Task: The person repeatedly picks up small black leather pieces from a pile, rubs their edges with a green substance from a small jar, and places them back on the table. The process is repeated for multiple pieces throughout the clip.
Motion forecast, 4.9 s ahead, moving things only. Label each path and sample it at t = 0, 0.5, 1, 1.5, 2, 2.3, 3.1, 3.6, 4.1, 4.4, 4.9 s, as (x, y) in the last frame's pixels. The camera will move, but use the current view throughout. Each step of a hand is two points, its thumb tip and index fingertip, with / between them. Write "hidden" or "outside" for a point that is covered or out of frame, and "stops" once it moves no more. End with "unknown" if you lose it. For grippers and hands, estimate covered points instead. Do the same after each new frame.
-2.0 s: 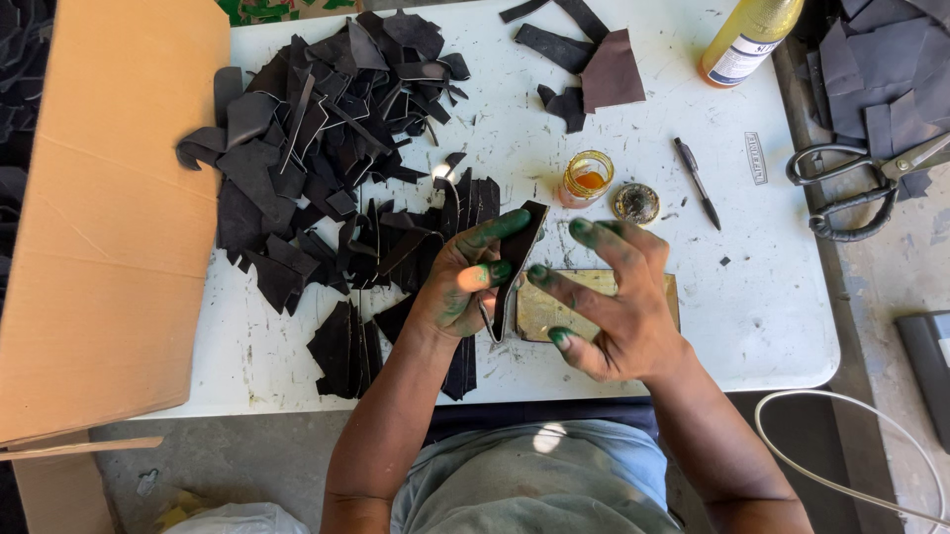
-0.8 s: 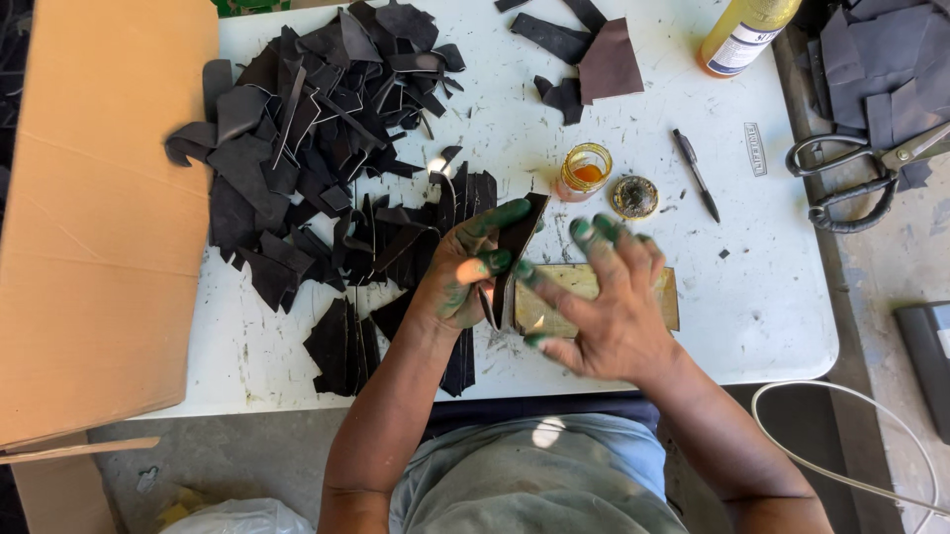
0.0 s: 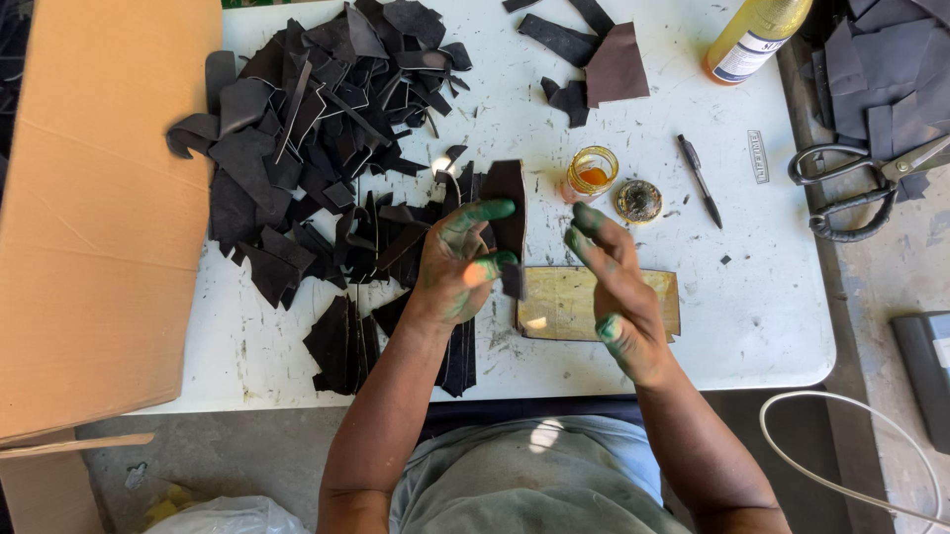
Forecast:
black leather piece, flared with a narrow tail: (505, 220) (502, 205) (456, 187) (489, 186) (473, 175) (459, 164) (495, 180) (503, 177) (514, 178) (514, 179) (529, 194)
left hand: (505, 259)/(503, 213) (520, 267)/(501, 176) (490, 251)/(477, 211) (512, 266)/(502, 194) (506, 254)/(483, 172) (493, 249)/(461, 163) (496, 265)/(489, 189) (488, 258)/(489, 190) (507, 262)/(509, 194) (499, 266)/(505, 192) (504, 278)/(520, 202)
right hand: (606, 328)/(571, 242) (546, 340)/(539, 261) (608, 198)/(603, 171) (563, 306)/(538, 216) (540, 320)/(529, 248) (539, 333)/(530, 276) (609, 207)/(613, 176) (593, 207)/(604, 176) (551, 320)/(540, 265) (539, 349)/(528, 300) (553, 294)/(546, 242)

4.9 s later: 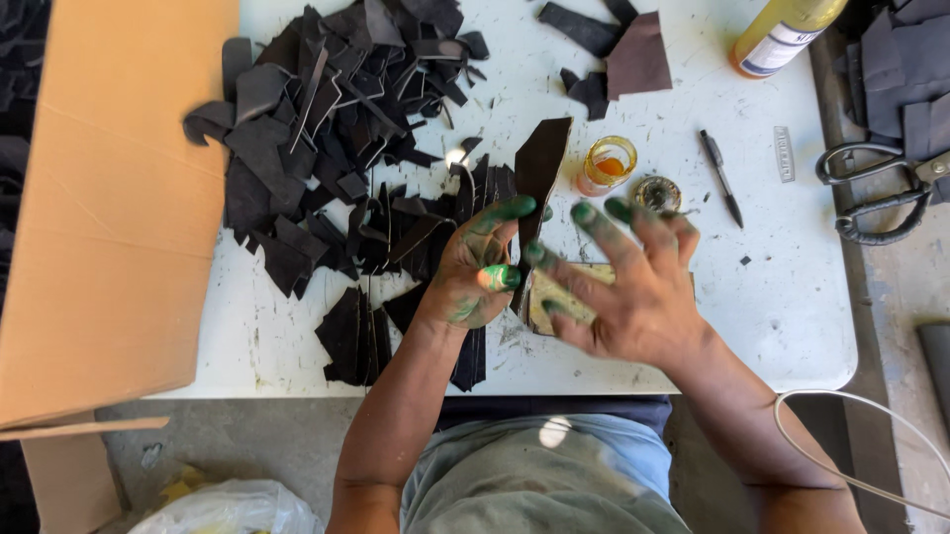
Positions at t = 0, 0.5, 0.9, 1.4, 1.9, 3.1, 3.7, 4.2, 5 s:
black leather piece, flared with a narrow tail: (536, 190) (525, 187) (534, 201) (541, 221) (534, 238) (356, 183) (392, 278) (412, 249) (440, 213)
left hand: (510, 275)/(527, 198) (509, 269)/(521, 193) (505, 291)/(521, 216) (509, 263)/(515, 229) (505, 301)/(533, 219) (367, 192)/(343, 180) (401, 302)/(386, 294) (397, 296)/(402, 270) (423, 252)/(430, 228)
right hand: (560, 292)/(553, 239) (551, 370)/(532, 326) (577, 262)/(576, 201) (600, 304)/(594, 243) (570, 312)/(556, 257) (561, 236)/(604, 146) (382, 218)/(372, 150) (396, 202)/(397, 119) (406, 147)/(397, 91)

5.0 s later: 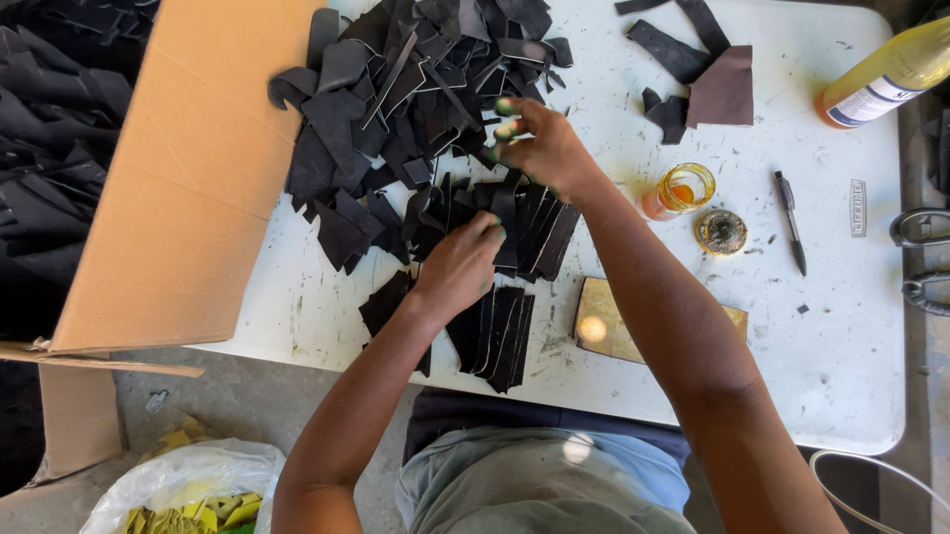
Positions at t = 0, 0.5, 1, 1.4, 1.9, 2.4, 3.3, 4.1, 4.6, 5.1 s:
long black leather strip: hidden hidden hidden (408, 116) (565, 164) (610, 172) (615, 210) (774, 82) (749, 92) (749, 92)
left hand: (484, 254)/(496, 233) (503, 195)/(494, 145) (416, 136)/(419, 112) (417, 121)/(422, 105) (544, 199)/(536, 177) (584, 237)/(571, 213) (607, 212)/(605, 189) (448, 158)/(451, 129) (454, 143)/(414, 122) (450, 152)/(419, 123)
right hand: (495, 150)/(497, 93) (515, 128)/(516, 78) (674, 204)/(705, 139) (663, 242)/(676, 200) (667, 248)/(679, 212) (684, 246)/(737, 172) (645, 256)/(704, 186) (791, 154)/(910, 81) (735, 193)/(828, 133) (706, 200)/(806, 124)

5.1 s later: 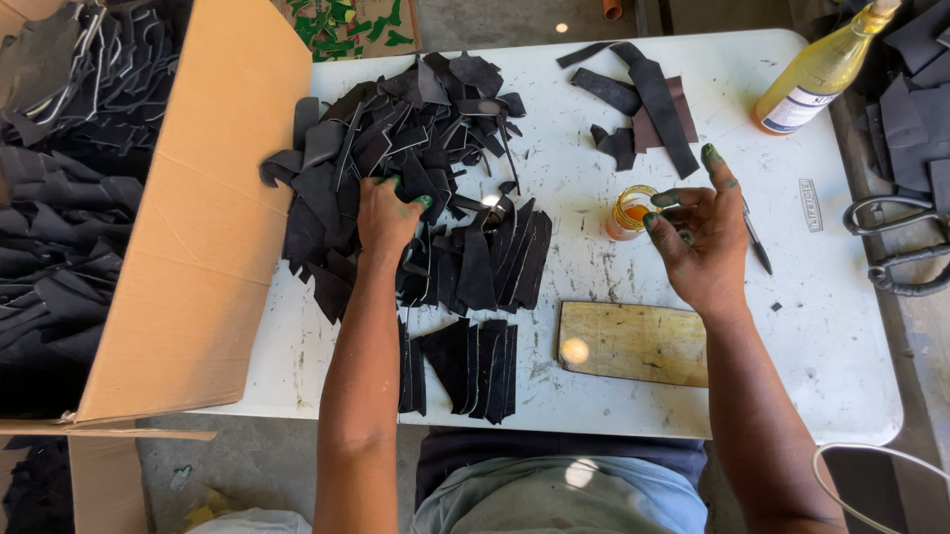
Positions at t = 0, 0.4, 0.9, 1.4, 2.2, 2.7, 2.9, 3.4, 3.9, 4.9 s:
angular black leather piece: hidden (397, 179) (462, 206) (539, 246) (548, 256) (543, 256) (543, 259) (557, 310) (555, 313) (558, 291)
left hand: (424, 205)/(394, 185) (429, 207)/(404, 176) (454, 229)/(450, 218) (533, 236)/(516, 198) (548, 264)/(545, 218) (507, 232)/(523, 225) (535, 258)/(532, 224) (544, 306)/(552, 258) (545, 307)/(556, 255) (550, 293)/(554, 242)
right hand: (645, 212)/(709, 136) (634, 219)/(698, 143) (571, 236)/(622, 162) (555, 270)/(612, 186) (563, 293)/(619, 211) (573, 296)/(622, 223) (568, 300)/(618, 227) (631, 314)/(609, 252) (619, 314)/(602, 266) (649, 238)/(642, 207)

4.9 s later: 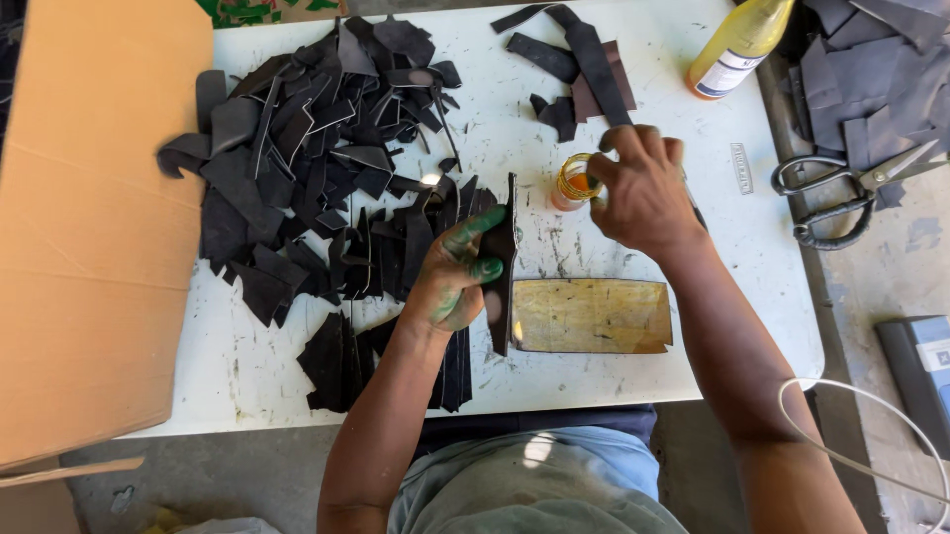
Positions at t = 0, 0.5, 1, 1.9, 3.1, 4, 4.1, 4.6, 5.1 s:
angular black leather piece: (503, 267) (507, 259) (502, 257) (487, 222) (509, 213) (511, 223) (513, 223) (494, 231) (471, 278)
left hand: (496, 271)/(496, 215) (504, 255)/(504, 204) (503, 240)/(490, 205) (488, 265)/(481, 205) (513, 264)/(510, 203) (515, 286)/(514, 210) (511, 283)/(510, 208) (476, 261)/(477, 212) (439, 283)/(450, 288)
right hand: (594, 204)/(587, 171) (555, 310)/(542, 243) (522, 332)/(556, 245) (599, 213)/(581, 181) (574, 313)/(541, 232) (571, 282)/(548, 227) (566, 296)/(539, 247) (579, 271)/(566, 228) (526, 280)/(520, 191)

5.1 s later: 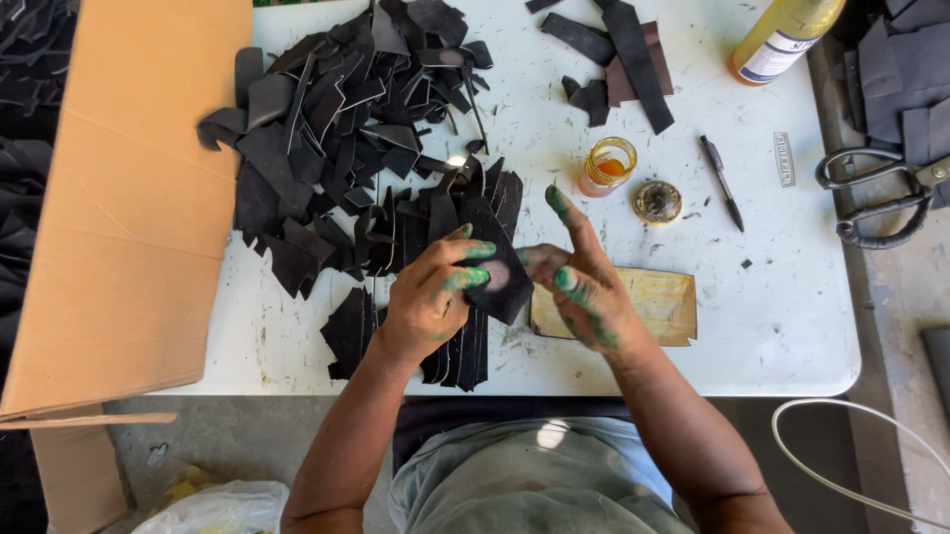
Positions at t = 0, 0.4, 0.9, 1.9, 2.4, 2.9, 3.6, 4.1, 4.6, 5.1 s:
angular black leather piece: (494, 267) (444, 259) (437, 225) (441, 233) stops
tapered black leather piece: hidden hidden hidden hidden (381, 116) (419, 145) (528, 224) (571, 273) (550, 296) (545, 296)
left hand: (462, 270)/(473, 275) (426, 271)/(424, 273) (421, 231)/(417, 231) (399, 127)/(383, 124) (398, 121)/(383, 108) (411, 147)/(402, 120) (522, 234)/(500, 168) (567, 266)/(572, 238) (538, 287)/(554, 230) (538, 284)/(552, 230)
right hand: (551, 271)/(550, 181) (457, 318)/(496, 207) (440, 282)/(502, 193) (607, 214)/(609, 163) (598, 217)/(605, 181) (623, 225)/(623, 183) (607, 261)/(669, 189) (581, 204)/(631, 130) (607, 305)/(596, 254) (595, 318)/(586, 266)

